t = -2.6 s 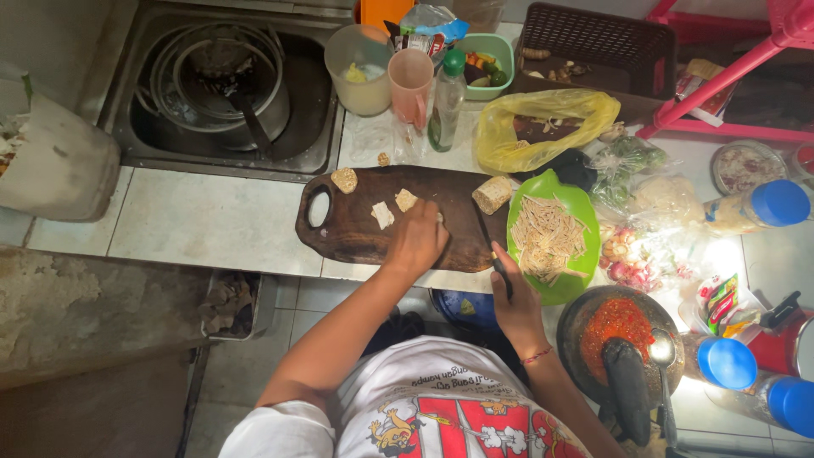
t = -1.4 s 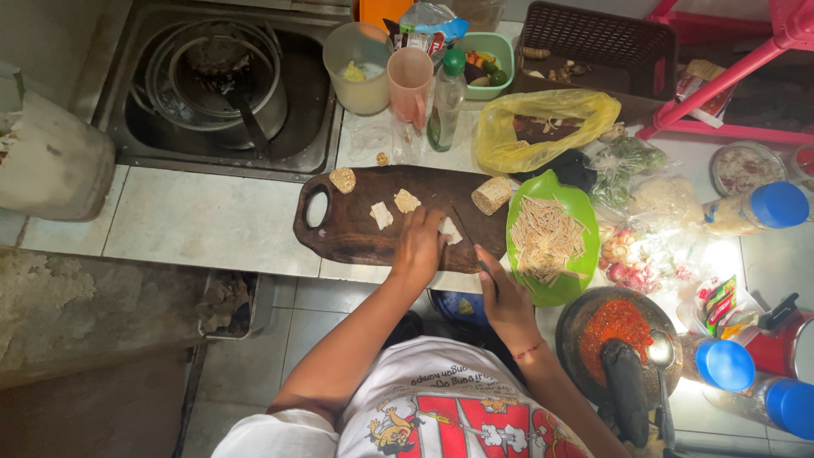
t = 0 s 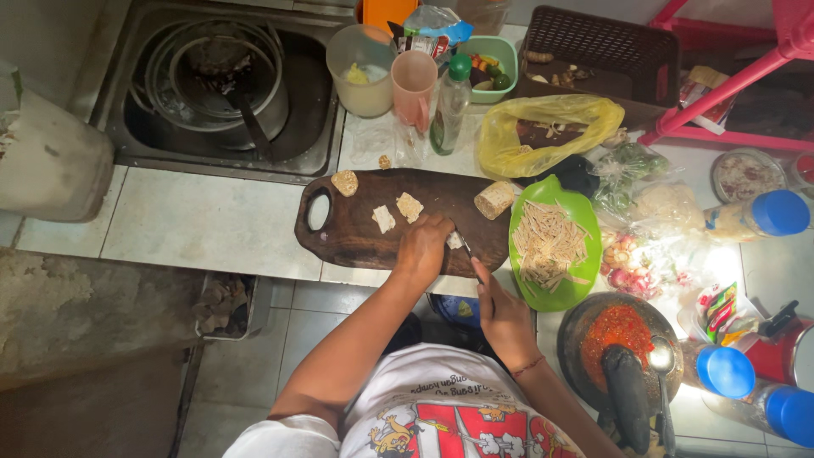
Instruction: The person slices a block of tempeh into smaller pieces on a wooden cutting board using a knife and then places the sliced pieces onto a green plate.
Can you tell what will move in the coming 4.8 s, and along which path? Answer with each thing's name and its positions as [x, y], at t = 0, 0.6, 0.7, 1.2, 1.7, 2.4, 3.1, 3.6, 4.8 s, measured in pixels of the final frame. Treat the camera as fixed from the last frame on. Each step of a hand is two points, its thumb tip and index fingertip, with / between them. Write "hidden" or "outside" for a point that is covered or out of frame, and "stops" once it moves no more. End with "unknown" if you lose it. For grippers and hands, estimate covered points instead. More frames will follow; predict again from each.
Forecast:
right hand: [481, 287]/[476, 260] [477, 275]/[474, 248] [476, 279]/[473, 251] [468, 277]/[466, 249] [473, 282]/[471, 254] [475, 275]/[472, 248] [467, 275]/[463, 249] [471, 278]/[466, 249] [473, 282]/[467, 254]

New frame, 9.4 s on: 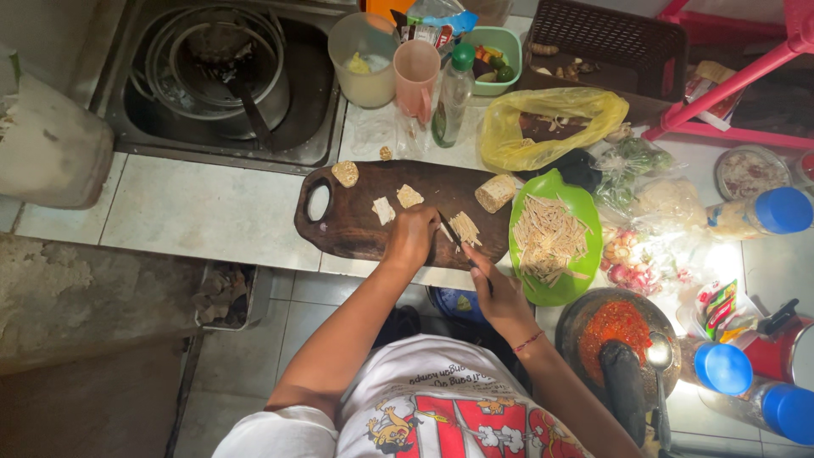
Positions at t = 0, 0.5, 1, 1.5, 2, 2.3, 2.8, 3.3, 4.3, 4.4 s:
black-handled kitchen knife: [459, 243] [455, 246] [483, 238] [472, 247] [561, 248] [649, 259] [559, 249] [477, 253] [607, 260] [588, 257]
tempeh slice: [462, 230] [459, 229] [458, 227] [453, 225] [548, 225] [562, 229] hidden hidden hidden hidden
left hand: [434, 222]/[434, 223] [435, 223]/[434, 222] [446, 231]/[442, 211] [463, 234]/[452, 206] [547, 235]/[547, 198] [552, 229]/[555, 208] [449, 221]/[448, 207] [443, 230]/[435, 211] [492, 243]/[475, 225] [487, 242]/[475, 228]
right hand: [474, 272]/[468, 246] [467, 268]/[460, 242] [490, 265]/[487, 240] [481, 275]/[479, 250] [561, 287]/[569, 258] [626, 304]/[650, 281] [562, 291]/[569, 266] [485, 280]/[483, 257] [594, 300]/[606, 274] [589, 300]/[600, 273]

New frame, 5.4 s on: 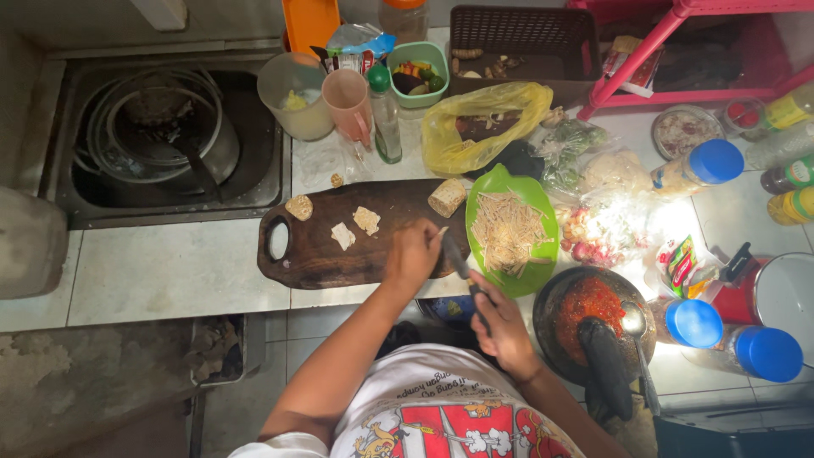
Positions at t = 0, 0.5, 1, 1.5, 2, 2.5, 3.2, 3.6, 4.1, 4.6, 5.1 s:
black-handled kitchen knife: [463, 268] [552, 242] [449, 255] [452, 258] [461, 241] [452, 247] [437, 263] [431, 254] [427, 259] stops
tempeh slice: [366, 220] [366, 220] [370, 225] [362, 231] [414, 245] [405, 246] [408, 244] [406, 247] [410, 252] stops
left hand: [438, 236]/[434, 233] [469, 238]/[481, 231] [357, 223]/[370, 208] [351, 223]/[359, 218] [416, 251]/[408, 237] [368, 243]/[365, 238] [398, 249]/[393, 223] [400, 260]/[391, 235] [406, 250]/[407, 242] stops
right hand: [480, 298]/[473, 274] [552, 289]/[562, 260] [466, 291]/[462, 264] [466, 294]/[464, 266] [471, 281]/[472, 252] [464, 288]/[466, 259] [448, 299]/[446, 270] [446, 287]/[440, 261] [447, 294]/[437, 270] [447, 288]/[438, 265] [441, 287]/[433, 265]

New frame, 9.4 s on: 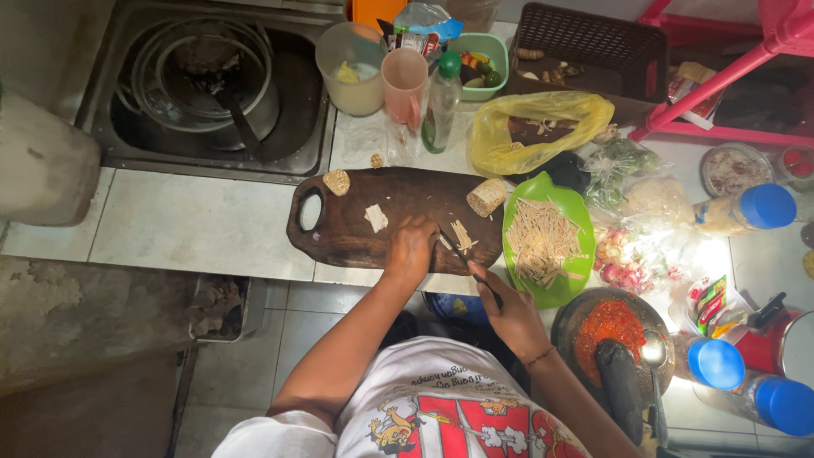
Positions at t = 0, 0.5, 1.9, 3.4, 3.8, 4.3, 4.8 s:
black-handled kitchen knife: [463, 258] [469, 253] [608, 263] [493, 255] [472, 265] [484, 260] [564, 260]
left hand: [433, 233]/[434, 234] [435, 235]/[435, 234] [493, 229]/[505, 209] [446, 251]/[460, 228] [448, 274]/[444, 239] [442, 264]/[439, 233] [463, 254]/[471, 245]
right hand: [481, 288]/[474, 264] [482, 288]/[479, 265] [592, 303]/[611, 280] [501, 289]/[501, 265] [484, 298]/[482, 275] [503, 296]/[495, 274] [560, 302]/[571, 278]

